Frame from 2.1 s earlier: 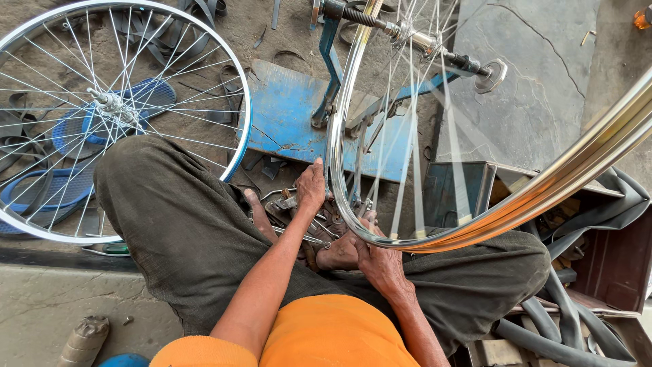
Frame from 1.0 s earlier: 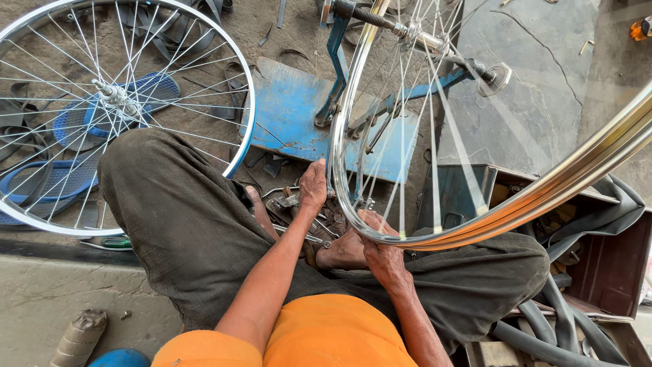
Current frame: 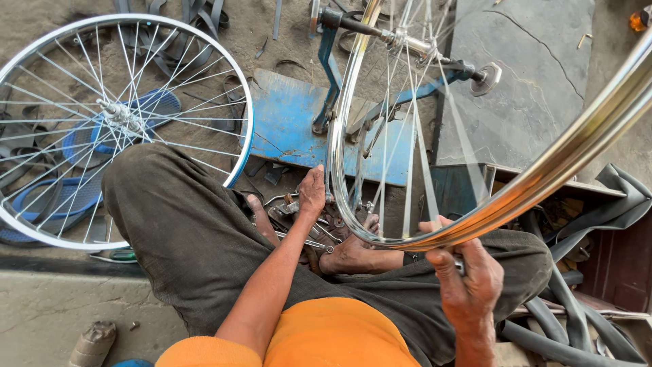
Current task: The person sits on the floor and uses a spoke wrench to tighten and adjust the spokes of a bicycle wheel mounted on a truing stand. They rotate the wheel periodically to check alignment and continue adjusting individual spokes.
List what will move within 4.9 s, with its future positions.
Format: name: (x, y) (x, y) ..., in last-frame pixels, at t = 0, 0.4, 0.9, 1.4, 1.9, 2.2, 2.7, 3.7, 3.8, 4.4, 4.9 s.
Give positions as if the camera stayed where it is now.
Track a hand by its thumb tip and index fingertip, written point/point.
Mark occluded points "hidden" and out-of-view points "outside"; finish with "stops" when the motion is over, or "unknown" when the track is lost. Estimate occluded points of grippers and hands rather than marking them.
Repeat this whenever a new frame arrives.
chrome spoked bicycle wheel: (416, 47) (434, 43) (443, 48) (412, 47) (419, 47) (420, 47) (420, 46) (418, 46) stops
right hand: (431, 247)/(441, 218) (461, 231)/(459, 217) (404, 253)/(404, 241) (369, 249)/(371, 229) (367, 245)/(369, 227) (366, 245)/(372, 224) (366, 242)/(374, 222) (359, 244)/(370, 222) (359, 244)/(371, 222) (365, 240)/(365, 221) (366, 235)/(360, 215)

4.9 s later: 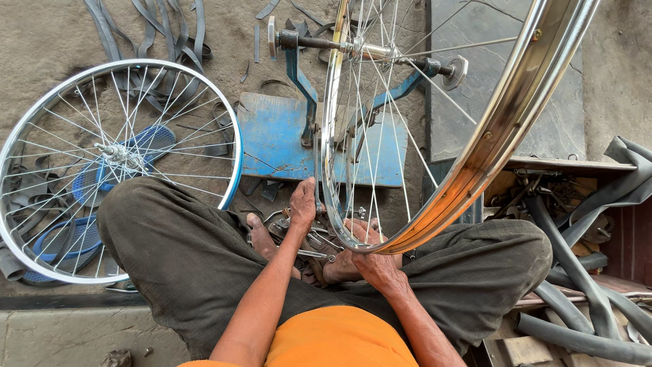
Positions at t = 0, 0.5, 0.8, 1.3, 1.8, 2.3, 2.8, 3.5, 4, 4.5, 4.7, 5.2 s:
left hand: (312, 178)/(318, 182) (311, 179)/(316, 180) (312, 179)/(316, 180) (313, 179)/(317, 180) (312, 177)/(317, 181) (361, 174)/(354, 161) (371, 182)/(358, 163) (374, 184)/(359, 171) stops
right hand: (356, 240)/(347, 221) (362, 252)/(362, 237) (364, 258)/(370, 237) (378, 257)/(377, 247) (359, 249)/(357, 237) (358, 250)/(358, 239) (362, 244)/(363, 236) (373, 208)/(372, 200) (371, 203)/(370, 193) (368, 204)/(369, 193) (362, 206)/(364, 194) (349, 210)/(355, 203)

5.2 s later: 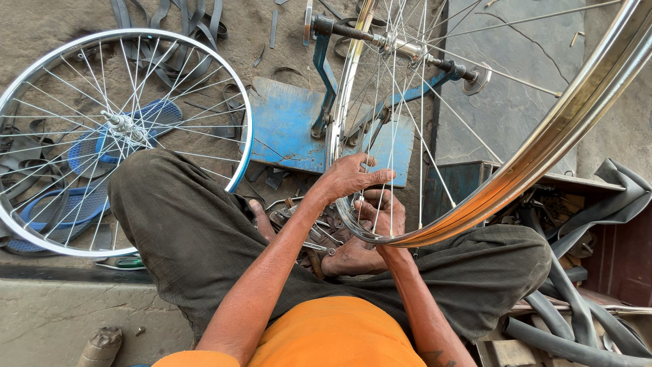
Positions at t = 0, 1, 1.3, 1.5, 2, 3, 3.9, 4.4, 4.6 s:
small round metal spoke wrench: (361, 203) (356, 201) (355, 200) (354, 203) (354, 202) (380, 219) stops
left hand: (389, 177)/(370, 163) (388, 178)/(369, 164) (388, 180)/(369, 164) (389, 178)/(369, 165) (388, 179)/(368, 165) (373, 169)/(359, 148) (389, 140)/(383, 141) (382, 169)/(367, 156) (365, 166)/(343, 152)
right hand: (358, 203)/(364, 197) (345, 202)/(358, 198) (350, 203)/(358, 200) (354, 205)/(357, 194) (358, 202)/(355, 194) (385, 213)/(382, 207) stops

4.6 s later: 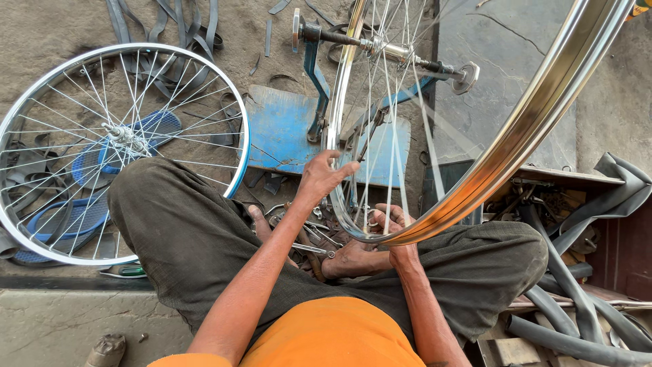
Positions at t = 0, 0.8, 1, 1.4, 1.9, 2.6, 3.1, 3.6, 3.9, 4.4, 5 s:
small round metal spoke wrench: (374, 217) (374, 218) (373, 217) (373, 219) (372, 219) (369, 218) (370, 219) (369, 216) (362, 211) (361, 210) (356, 206)
left hand: (359, 167)/(338, 155) (356, 158)/(343, 152) (356, 159)/(344, 151) (361, 158)/(356, 164) (363, 154)/(353, 163) (393, 160)/(375, 150) (384, 163)/(369, 170) (357, 159)/(349, 150) (367, 174)/(353, 156) (367, 177)/(357, 165) (374, 183)/(358, 158)
right hand: (378, 213)/(376, 207) (377, 213)/(375, 207) (377, 213)/(376, 207) (377, 212)/(375, 207) (377, 213)/(375, 208) (374, 213)/(372, 207) (374, 213)/(373, 207) (374, 214)/(371, 208) (365, 212)/(366, 202) (365, 211)/(368, 200) (356, 198)/(359, 191)

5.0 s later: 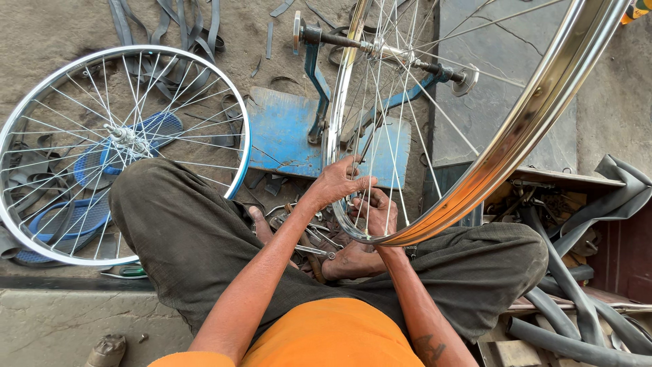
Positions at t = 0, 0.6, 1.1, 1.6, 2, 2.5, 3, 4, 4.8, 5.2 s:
small round metal spoke wrench: (356, 207) hidden hidden hidden (347, 207) (366, 218) (375, 217) (359, 220) (374, 206) (381, 198)
left hand: (373, 184)/(358, 159) (374, 184)/(359, 159) (375, 184)/(359, 158) (376, 186)/(360, 160) (378, 185)/(361, 163) (360, 212)/(370, 196) (374, 209)/(384, 209) (371, 214)/(358, 210) (378, 175)/(360, 158) (385, 173)/(363, 155)
right hand: (356, 199)/(359, 192) (348, 197)/(352, 189) (341, 201)/(348, 197) (345, 201)/(349, 195) (352, 202)/(350, 198) (387, 216)/(373, 205) (388, 230)/(379, 223) (364, 220)/(366, 211) (370, 202)/(366, 189) (393, 204)/(391, 191)

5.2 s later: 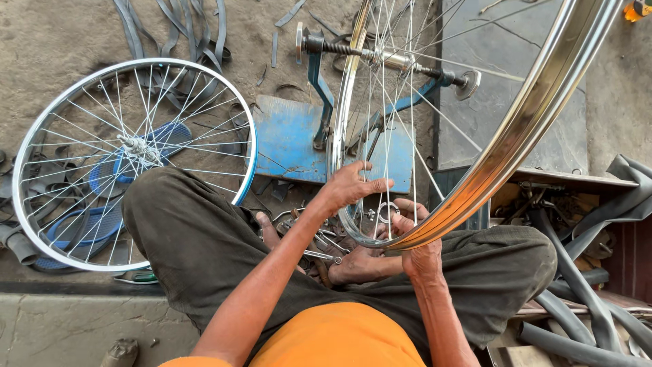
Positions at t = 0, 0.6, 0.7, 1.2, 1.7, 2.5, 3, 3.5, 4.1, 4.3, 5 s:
chrome spoked bicycle wheel: (395, 61) (396, 61) (396, 61) (396, 59) (394, 60) (391, 60) (391, 56) (374, 46) (380, 61) (347, 54) (320, 36)
small round metal spoke wrench: (387, 212) (376, 212) (375, 212) (389, 217) (388, 218) (393, 217) (395, 211) (399, 204) (358, 221) (343, 208) (341, 206)
left hand: (390, 187)/(370, 167) (373, 184)/(362, 159) (372, 183)/(362, 159) (355, 138)/(344, 132) (428, 152)/(404, 116) (338, 160)/(318, 147) (331, 163)/(326, 151) (315, 233)/(317, 211) (310, 232)/(306, 213) (299, 233)/(295, 216) (256, 222)/(232, 219)
right hand: (399, 218)/(397, 204) (383, 216)/(385, 204) (383, 217)/(384, 205) (394, 222)/(398, 210) (396, 222)/(398, 210) (403, 220)/(405, 210) (455, 197)/(451, 185) (411, 188)/(406, 189) (358, 203)/(353, 203) (356, 204)/(353, 204) (354, 196)/(347, 198)

